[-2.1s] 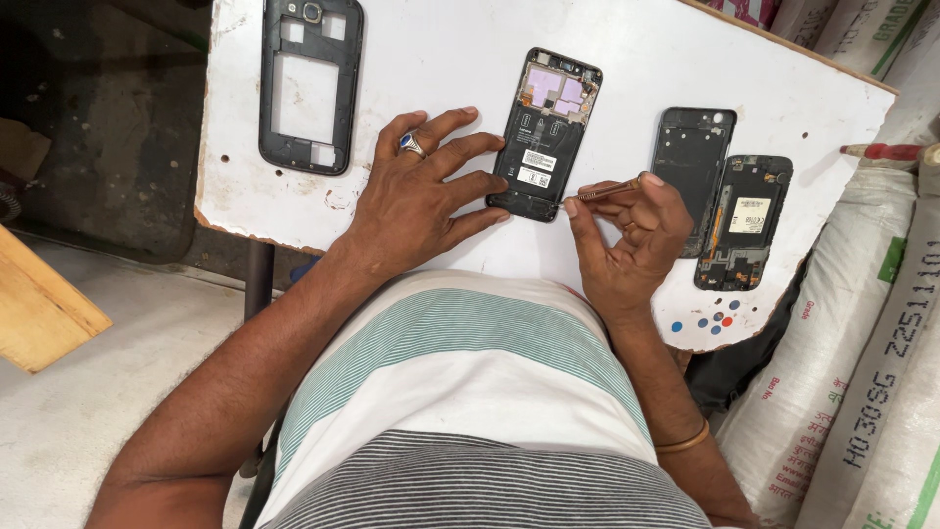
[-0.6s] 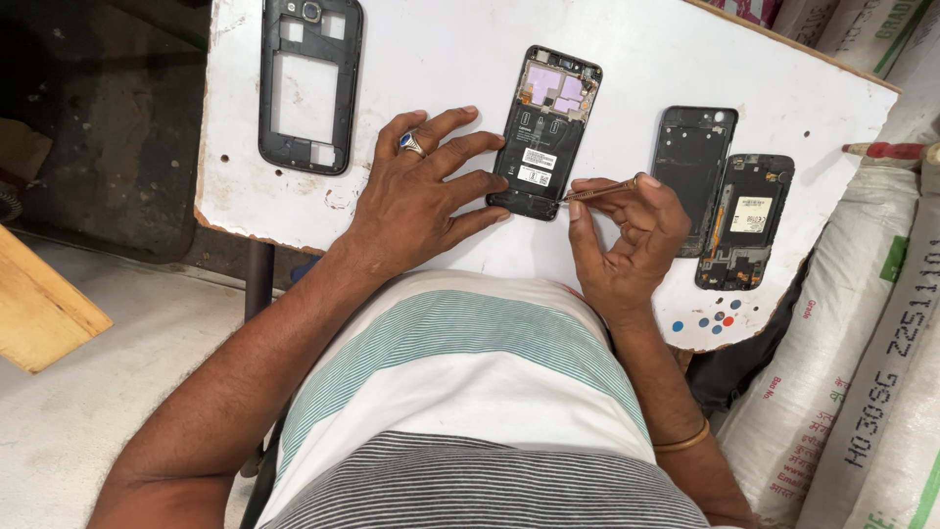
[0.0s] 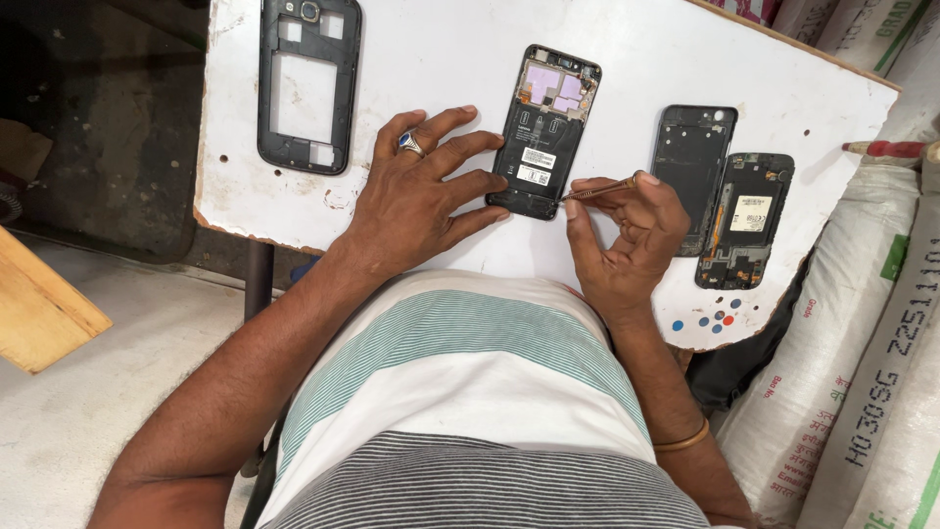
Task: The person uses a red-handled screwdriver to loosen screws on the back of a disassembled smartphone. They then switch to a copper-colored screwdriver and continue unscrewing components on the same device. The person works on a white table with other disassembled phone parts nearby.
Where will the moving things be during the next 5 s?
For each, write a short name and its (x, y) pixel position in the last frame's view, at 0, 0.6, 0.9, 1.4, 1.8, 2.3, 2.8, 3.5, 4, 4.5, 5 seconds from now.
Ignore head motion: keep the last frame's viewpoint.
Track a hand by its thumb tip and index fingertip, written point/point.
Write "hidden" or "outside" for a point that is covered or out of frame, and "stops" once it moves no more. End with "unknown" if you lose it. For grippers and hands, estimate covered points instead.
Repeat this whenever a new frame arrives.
copper-colored precision screwdriver: (601, 190) (598, 191) (605, 188) (614, 186) (606, 186) (607, 188) (605, 187) (598, 191) (601, 186) (619, 181) (650, 197)
left hand: (503, 225)/(491, 196) (503, 224)/(490, 195) (503, 224)/(491, 196) (503, 225)/(491, 196) (503, 224)/(490, 196) (503, 225)/(490, 196) (503, 224)/(490, 196) (503, 224)/(490, 197) (503, 224)/(490, 197) (502, 223)/(489, 197) (556, 233)/(554, 201)
right hand: (572, 206)/(638, 176) (573, 207)/(636, 178) (576, 204)/(643, 172) (585, 201)/(658, 168) (579, 202)/(645, 168) (579, 204)/(647, 171) (576, 205)/(644, 172) (563, 208)/(635, 176) (569, 201)/(640, 168) (590, 192)/(663, 173) (615, 203)/(700, 194)

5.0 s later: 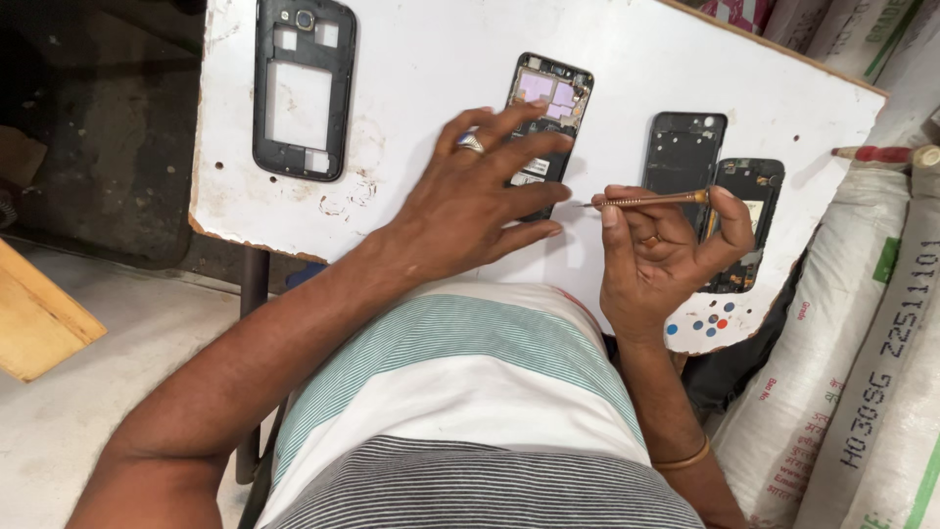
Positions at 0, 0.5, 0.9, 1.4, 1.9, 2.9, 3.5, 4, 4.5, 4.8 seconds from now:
copper-colored precision screwdriver: (646, 200) (681, 217) (714, 227) (717, 230) (706, 229) (615, 206) (617, 203) (608, 211) (589, 221) (584, 225)
left hand: (554, 236)/(552, 204) (573, 229)/(558, 221) (602, 227)/(581, 224) (571, 185)/(559, 177) (517, 173)/(520, 150) (508, 225)/(503, 194) stops
right hand: (612, 206)/(696, 197) (645, 218)/(734, 221) (681, 228)/(769, 237) (685, 229)/(772, 237) (669, 228)/(756, 237) (588, 220)/(662, 190) (589, 219)/(659, 188) (580, 221)/(648, 196) (566, 227)/(614, 209) (567, 230)/(608, 214)

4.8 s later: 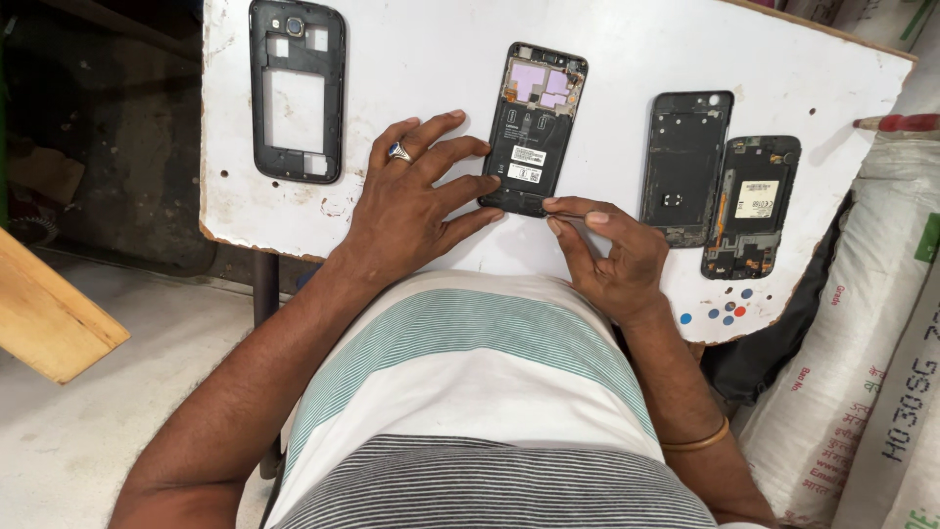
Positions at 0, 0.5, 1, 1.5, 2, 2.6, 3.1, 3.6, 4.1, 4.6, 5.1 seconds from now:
copper-colored precision screwdriver: (570, 217) (569, 216) (572, 209) (582, 197) (579, 200) (583, 197) (577, 203) (583, 197) (598, 192) (590, 194) (587, 195)
right hand: (555, 224)/(591, 205) (546, 215)/(593, 199) (551, 215)/(598, 192) (556, 212)/(613, 178) (557, 218)/(609, 185) (560, 216)/(618, 177) (546, 220)/(606, 192) (558, 215)/(617, 176) (572, 207)/(642, 169) (565, 210)/(628, 174) (562, 213)/(620, 176)

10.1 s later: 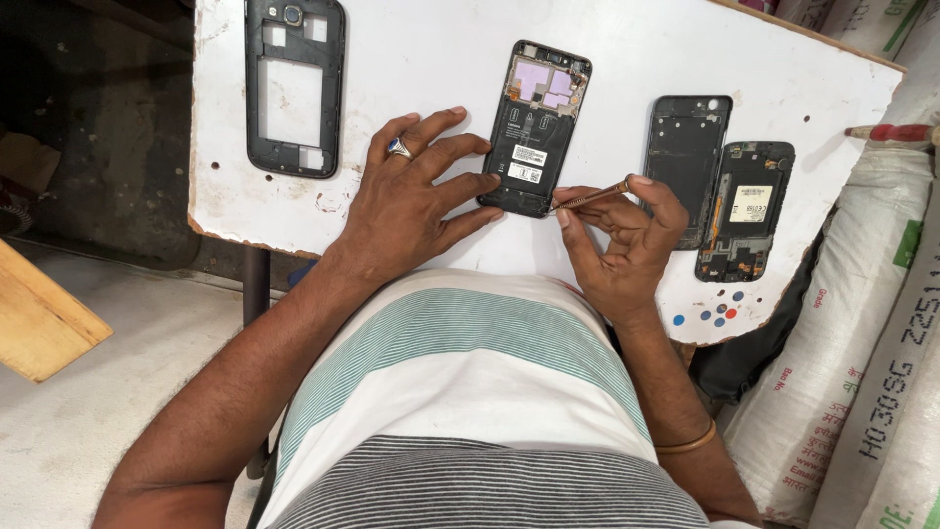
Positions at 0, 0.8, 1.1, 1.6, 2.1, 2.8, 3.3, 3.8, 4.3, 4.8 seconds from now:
copper-colored precision screwdriver: (592, 195) (596, 194) (609, 190) (603, 152) (613, 176) (567, 181) (557, 188) (567, 184) (554, 192) (546, 192)
left hand: (495, 223)/(487, 192) (496, 222)/(489, 191) (498, 223)/(490, 190) (545, 189)/(536, 174) (526, 177)/(524, 161) (496, 228)/(485, 200) stops
right hand: (567, 214)/(629, 178) (568, 213)/(634, 177) (580, 205)/(653, 171) (573, 167)/(654, 133) (581, 189)/(658, 162) (545, 196)/(603, 159) (536, 201)/(586, 174) (543, 196)/(601, 167) (532, 201)/(580, 174) (529, 203)/(570, 175)

